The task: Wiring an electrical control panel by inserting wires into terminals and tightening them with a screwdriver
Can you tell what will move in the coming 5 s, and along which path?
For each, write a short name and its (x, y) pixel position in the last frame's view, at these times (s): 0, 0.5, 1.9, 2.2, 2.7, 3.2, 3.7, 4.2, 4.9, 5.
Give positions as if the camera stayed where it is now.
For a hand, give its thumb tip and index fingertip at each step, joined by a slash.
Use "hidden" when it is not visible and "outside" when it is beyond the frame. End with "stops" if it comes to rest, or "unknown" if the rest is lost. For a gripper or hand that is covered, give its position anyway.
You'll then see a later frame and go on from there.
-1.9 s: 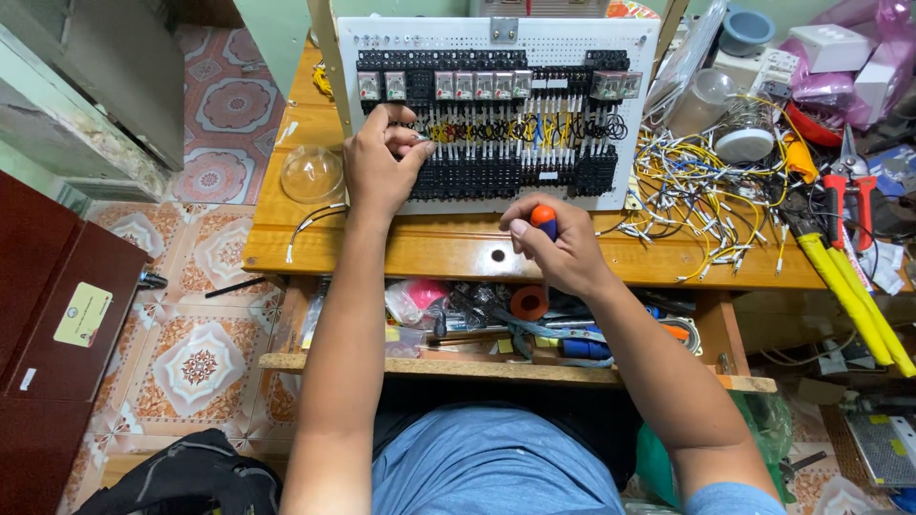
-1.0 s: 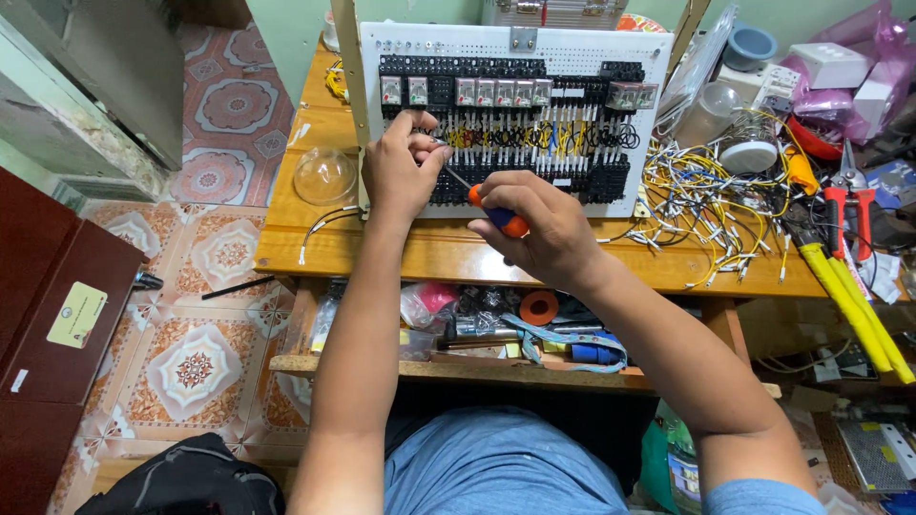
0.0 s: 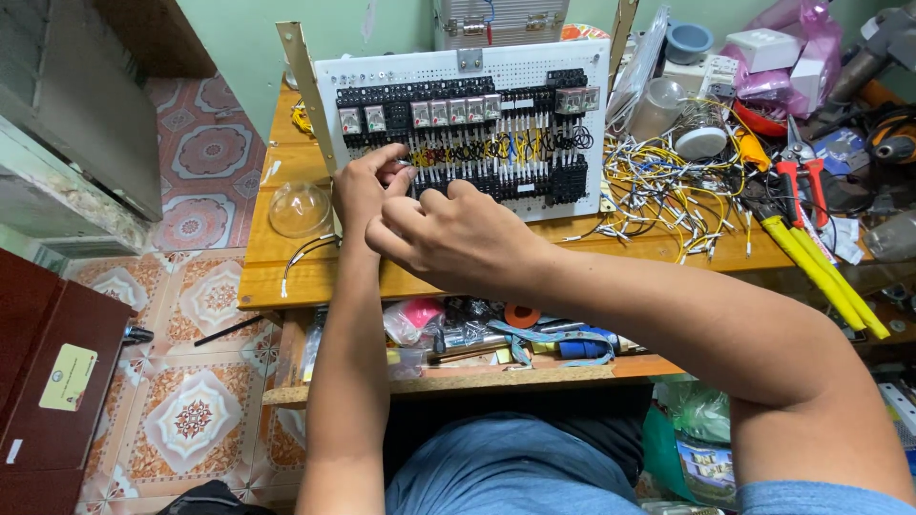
right hand: (405, 235)/(392, 221) (412, 230)/(390, 209) (411, 231)/(396, 213) (412, 238)/(417, 221) (558, 189)/(564, 187) (549, 197)/(554, 198) (544, 200)/(551, 197) (544, 200)/(550, 198) (540, 205)/(548, 202) (540, 206)/(548, 204)

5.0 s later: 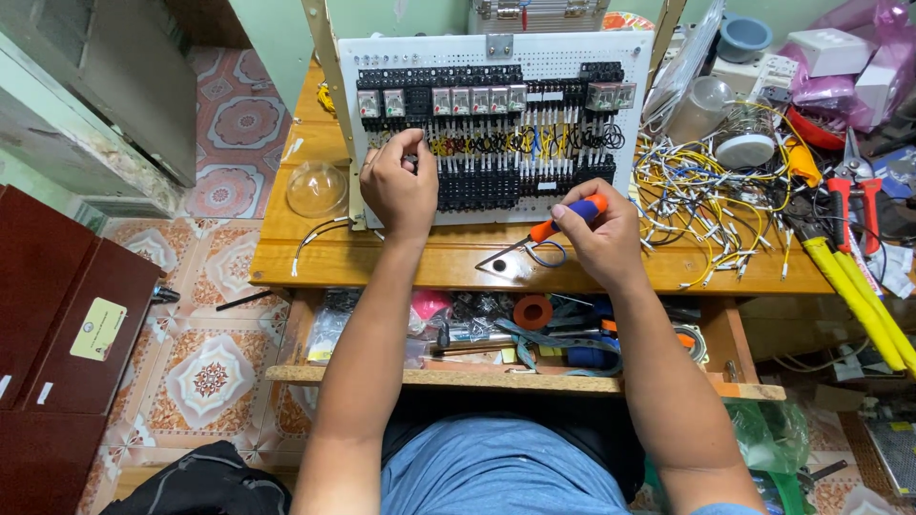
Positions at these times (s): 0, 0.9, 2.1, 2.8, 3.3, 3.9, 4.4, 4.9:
orange and blue screwdriver: (550, 227) (555, 188) (413, 128) hidden hidden hidden hidden (577, 209)
left hand: (420, 148)/(421, 135) (421, 139)/(418, 130) (406, 151)/(404, 127) (406, 150)/(406, 127) (405, 147)/(406, 126) (405, 147)/(406, 127) (405, 147)/(407, 131) (420, 147)/(412, 138)
right hand: (555, 206)/(564, 204) (581, 183)/(591, 175) (409, 129)/(417, 140) (410, 133)/(391, 120) (415, 144)/(393, 141) (417, 152)/(400, 148) (412, 161)/(408, 160) (577, 206)/(590, 191)

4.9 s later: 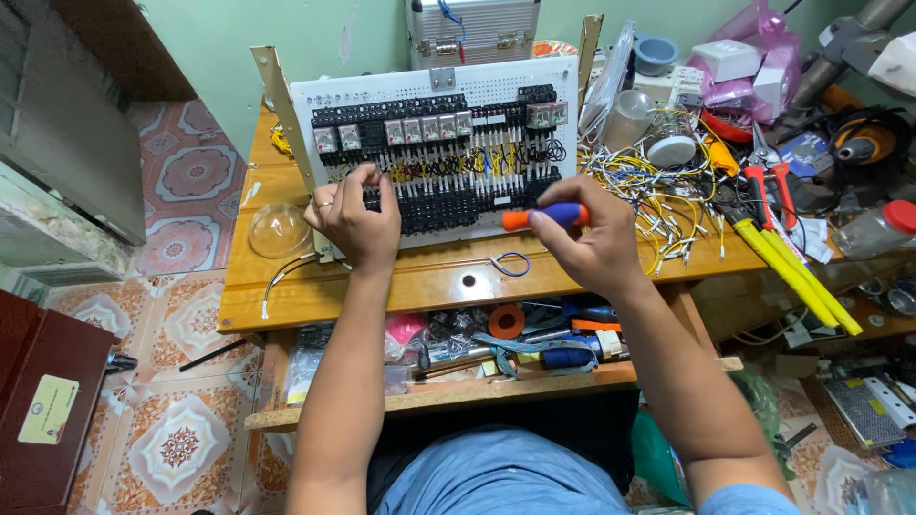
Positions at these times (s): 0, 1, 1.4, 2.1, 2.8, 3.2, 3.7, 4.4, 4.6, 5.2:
orange and blue screwdriver: (532, 217) (571, 283) (573, 284) (660, 281) (800, 219) (767, 213) (757, 212) (769, 218) (764, 186) (748, 164)
left hand: (380, 178)/(371, 170) (383, 176)/(373, 169) (383, 179)/(376, 172) (395, 170)/(390, 167) (395, 179)/(397, 177) (386, 182)/(389, 180) stops
right hand: (532, 214)/(542, 199) (591, 273)/(595, 268) (588, 277)/(593, 271) (639, 301)/(651, 268) (773, 221)/(773, 216) (749, 224)/(748, 213) (734, 227)/(745, 210) (745, 224)/(748, 221) (746, 196)/(746, 182) (728, 168)/(727, 167)

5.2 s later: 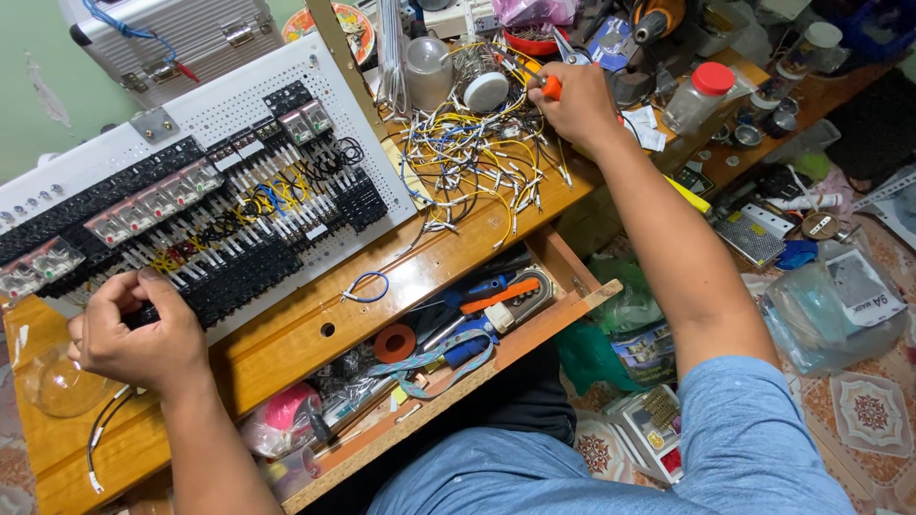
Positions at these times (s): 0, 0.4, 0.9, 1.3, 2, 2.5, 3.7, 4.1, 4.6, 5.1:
orange and blue screwdriver: (547, 83) (560, 56) (465, 138) (346, 194) (321, 262) (326, 253) (320, 255) (323, 249) (320, 257) (323, 258)
short black wire with white ends: (521, 94) (524, 66) (352, 157) (232, 252) (285, 281) (298, 295) (293, 297) (296, 292) (299, 300) (306, 299)
left hand: (142, 277)/(140, 277) (140, 277)/(140, 277) (140, 262)/(126, 260) (283, 318)/(275, 284) (286, 293)/(284, 276) (299, 306)/(301, 307) (280, 294)/(295, 294) (284, 288)/(297, 290) (290, 295)/(301, 297) (301, 292)/(310, 292)
right hand: (531, 93)/(530, 93) (539, 57)/(538, 51) (387, 147)/(379, 128) (277, 219)/(271, 201) (303, 293)/(292, 295) (297, 281)/(290, 275) (284, 275)/(292, 278) (291, 278)/(292, 269) (295, 287)/(294, 279) (302, 289)/(300, 285)

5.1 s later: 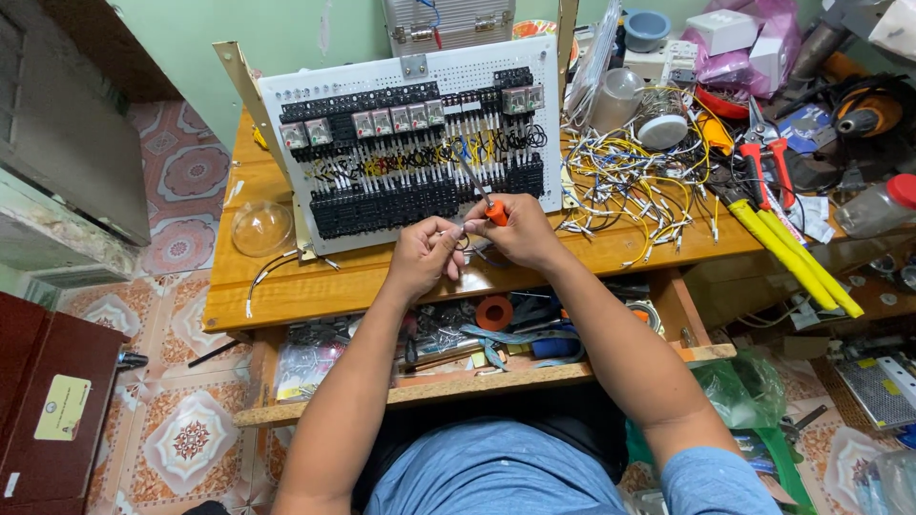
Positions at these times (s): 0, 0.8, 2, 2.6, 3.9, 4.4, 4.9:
short black wire with white ends: (462, 237) (455, 221) (461, 229) (455, 220) (442, 217) (448, 220) (441, 220)
left hand: (459, 231)/(464, 234) (452, 223)/(458, 224) (461, 231)/(463, 231) (445, 216)/(447, 224) (436, 212)/(438, 207) (443, 215)/(446, 211) (435, 213)/(434, 209)
right hand: (465, 227)/(466, 223) (472, 208)/(473, 216) (466, 218)/(467, 222) (464, 218)/(465, 214) (448, 233)/(447, 230) (462, 229)/(460, 238) (450, 229)/(455, 216)

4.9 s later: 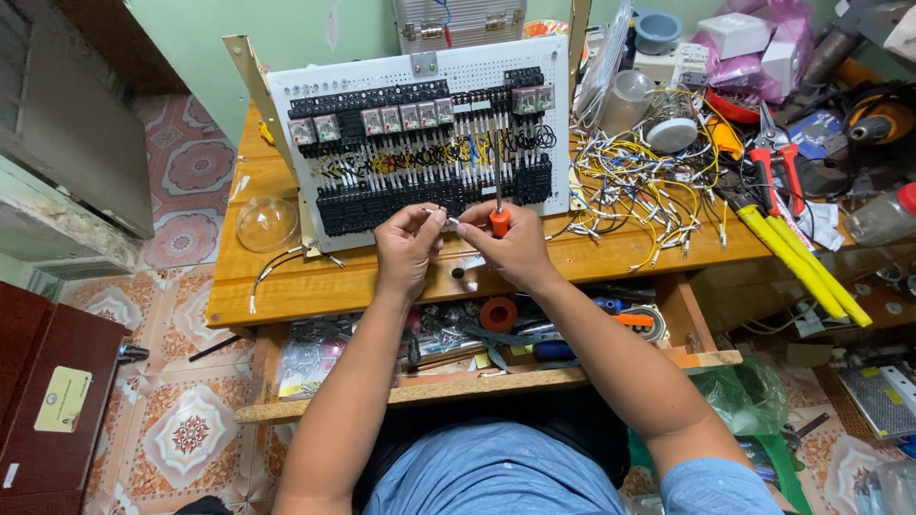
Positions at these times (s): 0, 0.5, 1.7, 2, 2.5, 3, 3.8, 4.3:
orange and blue screwdriver: (499, 215) (500, 220) (495, 227) (492, 230) (491, 231) (486, 223) (468, 234) (472, 230)

